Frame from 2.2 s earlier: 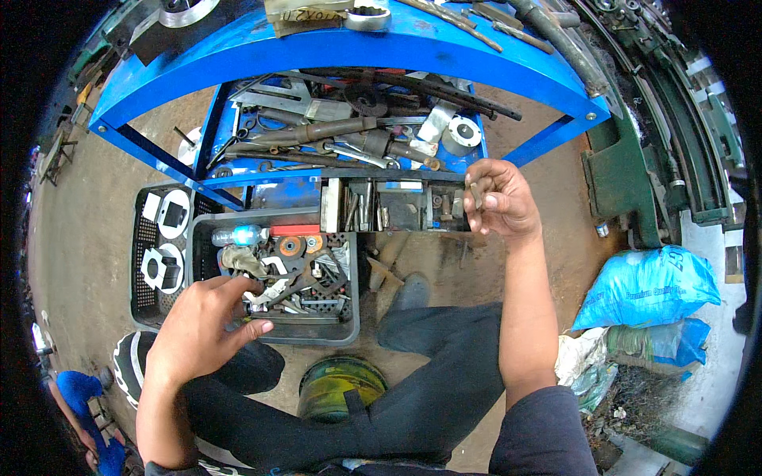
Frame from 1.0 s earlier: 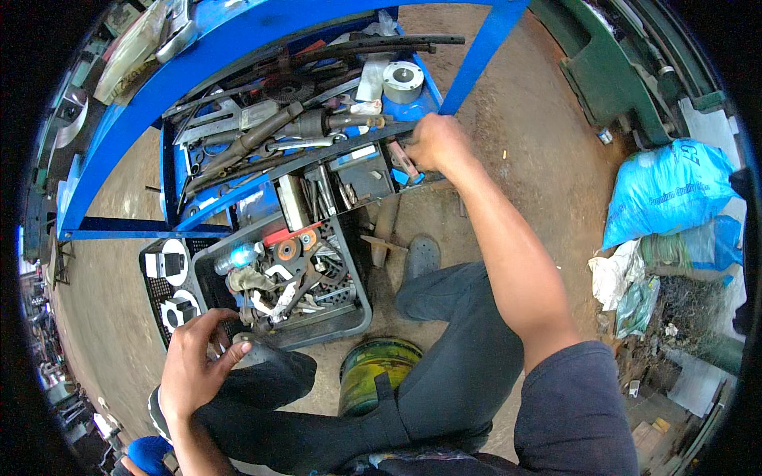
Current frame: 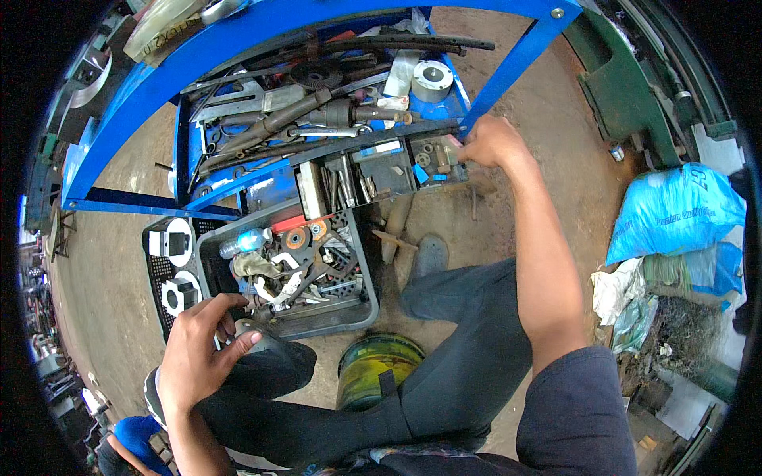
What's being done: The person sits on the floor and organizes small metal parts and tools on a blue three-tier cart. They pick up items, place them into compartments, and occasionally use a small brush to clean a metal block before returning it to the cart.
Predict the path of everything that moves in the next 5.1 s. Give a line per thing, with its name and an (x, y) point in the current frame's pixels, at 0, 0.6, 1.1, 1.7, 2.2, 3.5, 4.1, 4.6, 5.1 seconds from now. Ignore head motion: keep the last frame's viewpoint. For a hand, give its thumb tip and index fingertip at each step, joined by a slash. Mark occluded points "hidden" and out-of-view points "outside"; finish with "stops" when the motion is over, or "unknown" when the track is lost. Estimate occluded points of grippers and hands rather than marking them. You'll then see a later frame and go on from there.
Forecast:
small blue piece: (420, 174) (420, 174) (420, 174) (420, 174) (420, 174) (420, 174) (441, 139) hidden hidden
left hand: (256, 340)/(236, 308) (256, 338)/(238, 306) (258, 340)/(238, 308) (258, 345)/(237, 311) (262, 344)/(242, 309) (260, 346)/(240, 313) (263, 346)/(243, 314) (260, 344)/(239, 312) (245, 343)/(221, 307)
right hand: (457, 156)/(475, 148) (451, 160)/(467, 148) (446, 175)/(444, 161) (456, 169)/(452, 163) (448, 175)/(444, 176) (441, 175)/(431, 165) (449, 147)/(462, 140) (430, 150)/(450, 141) outside

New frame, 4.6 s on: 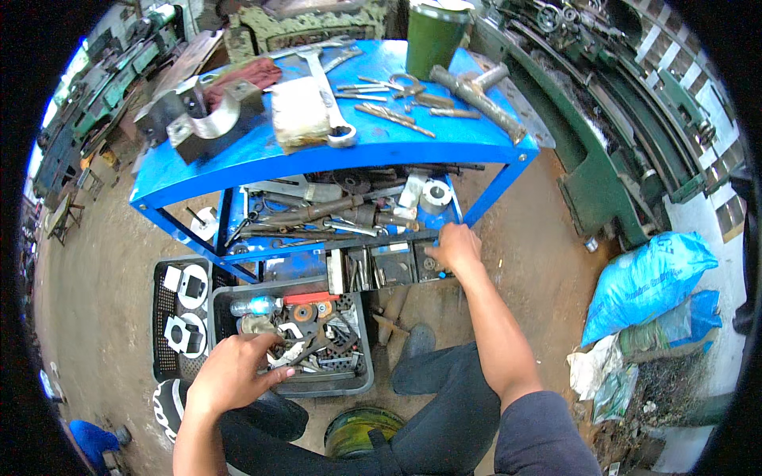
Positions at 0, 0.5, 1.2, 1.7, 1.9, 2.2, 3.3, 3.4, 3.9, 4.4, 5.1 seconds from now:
long twist drill bit: (395, 120) (395, 120) (395, 120) (395, 120) (395, 120) (395, 120) (395, 120) (395, 120) (395, 120) (347, 282) (337, 306)
short steel tool bit: (455, 113) (455, 113) (455, 113) (455, 113) (455, 113) (449, 107) (381, 270) (382, 268) hidden hidden hidden
left hand: (291, 375)/(275, 348) (278, 372)/(260, 341) (272, 368)/(256, 338) (278, 365)/(266, 324) (280, 360)/(271, 321) (291, 350)/(286, 322) (297, 345)/(290, 324) (302, 344)/(295, 321) (298, 353)/(287, 329) (291, 324)/(276, 283) (303, 337)/(304, 326)
right hand: (430, 252)/(445, 245) (464, 125)/(463, 112) (464, 104)/(469, 96) (457, 115)/(462, 101) (456, 113)/(459, 95) (457, 108)/(456, 93) (376, 265)/(383, 255) (374, 259)/(378, 251) (436, 129)/(445, 127) (393, 256)/(395, 264) (349, 299)/(350, 286)

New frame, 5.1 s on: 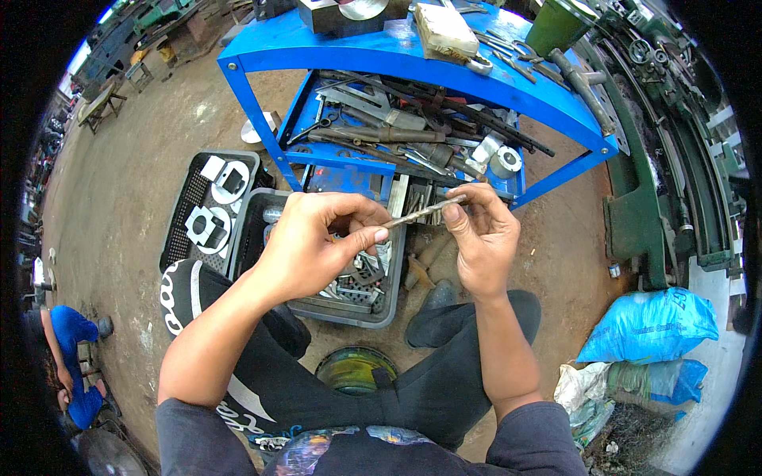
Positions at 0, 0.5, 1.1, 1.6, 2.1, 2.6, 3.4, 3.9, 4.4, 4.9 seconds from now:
long twist drill bit: (423, 213) (426, 217) (433, 219) (516, 194) (501, 175) hidden hidden hidden hidden hidden
medium twist drill bit: (514, 67) (514, 67) (514, 67) (514, 67) (514, 67) (513, 68) (487, 205) (488, 203) hidden hidden
left hand: (381, 233)/(383, 224) (380, 235)/(388, 232) (392, 241)/(399, 241) (393, 248)/(392, 235) (378, 256)/(378, 236) (378, 247)/(374, 229) (367, 231)/(362, 213) (364, 246)/(359, 225) (363, 254)/(360, 230) (357, 250)/(353, 227)
right hand: (446, 206)/(446, 196) (445, 219)/(446, 200) (460, 207)/(455, 195) (533, 187)/(531, 190) (504, 179)/(513, 175) (523, 77)/(532, 76) (490, 207)/(488, 217) (470, 214)/(476, 219) (458, 222)/(467, 223) (521, 141)/(525, 139)

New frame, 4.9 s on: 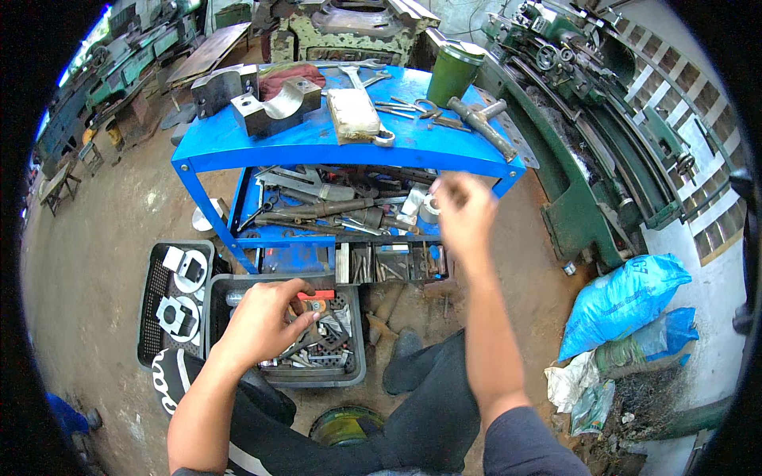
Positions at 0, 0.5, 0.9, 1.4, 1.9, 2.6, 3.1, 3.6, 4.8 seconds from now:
small dark metal bit: (450, 123) (450, 123) (450, 123) (436, 112) (469, 76) (395, 264) hidden hidden hidden
flat dark tool bit: hidden hidden hidden hidden (448, 120) (448, 120) (448, 120) (448, 120) (389, 259)
left hand: (315, 317)/(307, 298) (320, 324)/(311, 305) (325, 327)/(316, 307) (324, 323)/(313, 302) (315, 318)/(305, 298) (314, 319)/(305, 298) (315, 325)/(307, 303) (318, 325)/(308, 303) (319, 340)/(312, 315)
right hand: (435, 190)/(438, 188) (452, 129)/(452, 122) (452, 113)/(454, 105) (433, 121)/(439, 106) (449, 89)/(452, 81) (397, 259)/(400, 250) (436, 131)/(443, 133) (418, 228)/(423, 226) (383, 262)/(382, 255)

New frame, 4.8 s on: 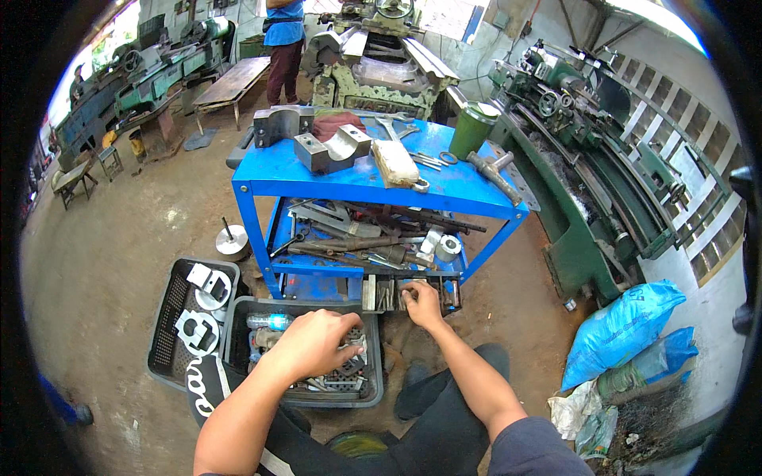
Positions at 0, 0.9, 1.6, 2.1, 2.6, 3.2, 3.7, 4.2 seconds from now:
plastic-wrapped rectangular block: (395, 163) (395, 163) (381, 159) (376, 160) (366, 256) (387, 286) (383, 290) (387, 300)
left hand: (358, 351)/(352, 330) (343, 194)/(339, 201) (390, 157)/(357, 146) (371, 171)/(337, 157) (343, 257)/(343, 258) (389, 296)/(360, 285) (398, 312)/(373, 291) (332, 258)/(335, 251)
right hand: (404, 294)/(403, 288) (366, 339)/(362, 330) (428, 286)/(428, 284) (445, 277)/(443, 281) (424, 288)/(426, 287) (426, 309)/(427, 299) (424, 318)/(424, 303) (438, 293)/(440, 282)

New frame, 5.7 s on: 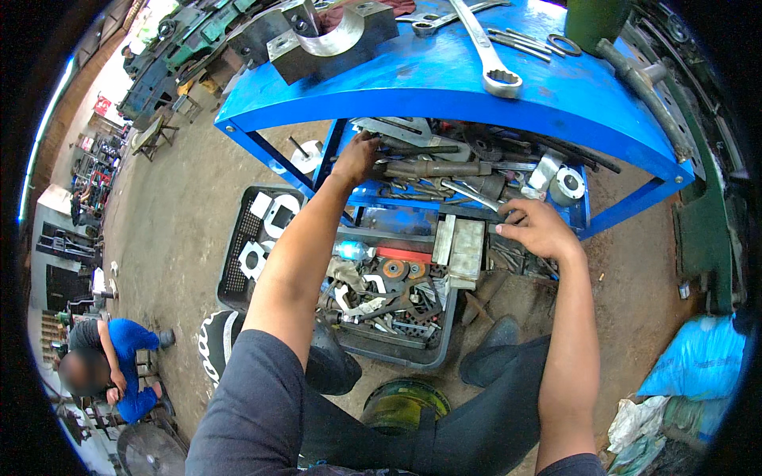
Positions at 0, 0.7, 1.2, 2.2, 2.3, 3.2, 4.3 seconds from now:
plastic-wrapped rectangular block: (466, 251) (466, 251) (466, 251) (466, 251) (466, 251) (390, 234) (453, 383)
thin metal rod: hidden hidden hidden (504, 248) (493, 255) (472, 260) (482, 238)
left hand: (378, 154)/(383, 139) (371, 340)/(383, 294) (373, 374)/(381, 361) (364, 373)/(381, 338) (366, 354)/(379, 318) (395, 222)/(379, 200) (430, 416)/(440, 346)
right hand: (499, 231)/(505, 215) (455, 242)/(456, 229) (359, 167)/(355, 155) (498, 239)/(507, 258) (485, 247)/(495, 271) (460, 278)/(472, 259) (478, 232)/(496, 235)

